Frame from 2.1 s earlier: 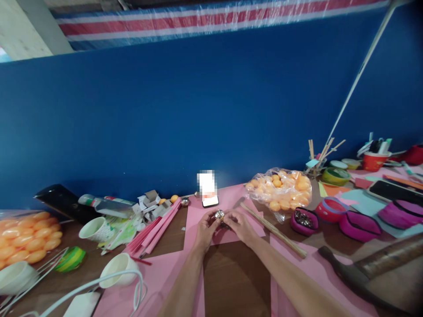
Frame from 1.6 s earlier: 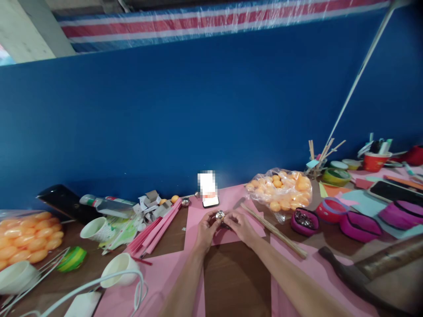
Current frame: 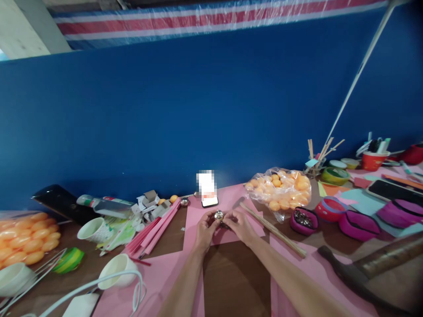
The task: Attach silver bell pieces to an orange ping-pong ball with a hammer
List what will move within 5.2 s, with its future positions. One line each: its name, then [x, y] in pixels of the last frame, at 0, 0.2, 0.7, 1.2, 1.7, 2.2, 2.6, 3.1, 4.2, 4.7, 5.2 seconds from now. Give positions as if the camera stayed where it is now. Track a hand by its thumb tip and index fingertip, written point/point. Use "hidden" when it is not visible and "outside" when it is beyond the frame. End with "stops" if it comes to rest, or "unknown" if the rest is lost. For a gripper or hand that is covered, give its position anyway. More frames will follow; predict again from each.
right hand: [224, 219]/[225, 221] [224, 219]/[225, 221] [224, 218]/[224, 220] [224, 218]/[224, 220] [225, 218]/[224, 218] [225, 218]/[222, 213] stops

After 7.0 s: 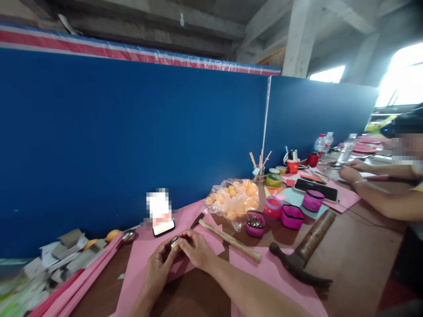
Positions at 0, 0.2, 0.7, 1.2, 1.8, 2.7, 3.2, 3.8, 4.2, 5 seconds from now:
orange ping-pong ball studded with silver pieces: [176, 243] [175, 243] [173, 244] [163, 242] [161, 241] [161, 241] [163, 242] [167, 242] [170, 242] [171, 244]
right hand: [180, 238]/[176, 239] [180, 238]/[176, 236] [179, 241]/[175, 239] [191, 228]/[188, 227] [193, 241]/[187, 242] [191, 243]/[187, 245] [191, 244]/[187, 246] [188, 236]/[185, 233] [185, 236]/[183, 237] [181, 243]/[178, 244]

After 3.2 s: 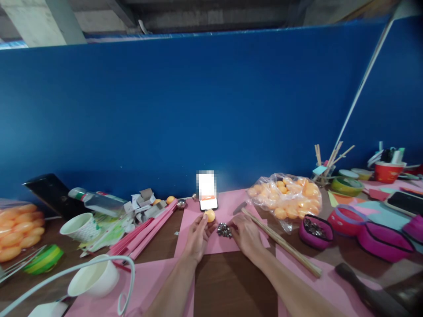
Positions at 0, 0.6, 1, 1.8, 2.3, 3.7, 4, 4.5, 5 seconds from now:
orange ping-pong ball studded with silver pieces: [210, 217] [213, 218] [217, 219] stops
left hand: [208, 216]/[211, 212] [214, 221]/[212, 209] [218, 223]/[215, 210] [217, 222]/[217, 215] [217, 222]/[218, 215] [221, 224]/[219, 214] stops
right hand: [234, 227]/[230, 227] [233, 219]/[230, 216] [231, 218]/[228, 218] [227, 223]/[224, 223] [226, 223]/[224, 224] stops

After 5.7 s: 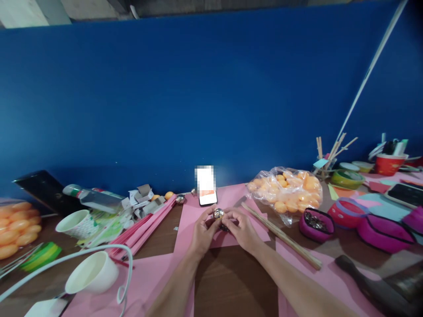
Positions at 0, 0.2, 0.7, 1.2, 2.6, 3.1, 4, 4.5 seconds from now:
right hand: [225, 219]/[223, 222] [225, 219]/[223, 222] [226, 219]/[222, 221] [226, 218]/[224, 221] [226, 215]/[225, 216] [226, 216]/[222, 211] [225, 222]/[222, 213] [227, 215]/[222, 209]

